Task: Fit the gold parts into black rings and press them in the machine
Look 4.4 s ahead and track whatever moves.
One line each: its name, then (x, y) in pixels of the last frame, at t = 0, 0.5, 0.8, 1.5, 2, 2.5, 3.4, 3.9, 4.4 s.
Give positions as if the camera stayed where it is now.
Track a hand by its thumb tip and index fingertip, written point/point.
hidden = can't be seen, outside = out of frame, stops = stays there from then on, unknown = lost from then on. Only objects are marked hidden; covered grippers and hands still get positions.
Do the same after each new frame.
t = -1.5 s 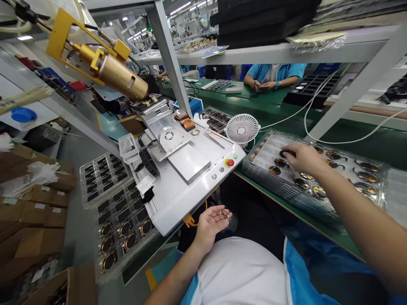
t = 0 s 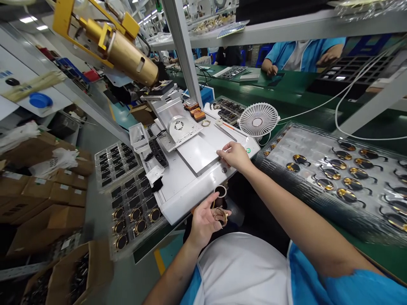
gold watch case ring: (220, 217) (240, 217) (240, 217) (230, 202) (230, 206) (228, 206) (214, 193) (218, 196) (220, 195)
round black display with ribbon cable: (220, 191) (234, 183) (238, 187) (236, 203) (230, 206) (229, 206) (214, 193) (218, 196) (220, 195)
left hand: (221, 226)/(218, 193) (247, 231)/(236, 192) (247, 231)/(238, 193) (232, 214)/(226, 193) (232, 219)/(223, 196) (232, 219)/(221, 197) (217, 198)/(212, 186) (225, 205)/(208, 181) (226, 204)/(214, 183)
right hand: (218, 152)/(223, 151) (231, 188)/(229, 187) (236, 189)/(235, 189) (232, 201)/(240, 203) (227, 206)/(237, 201) (224, 205)/(234, 199) (215, 160)/(224, 164) (220, 179)/(228, 182) (223, 194)/(227, 199)

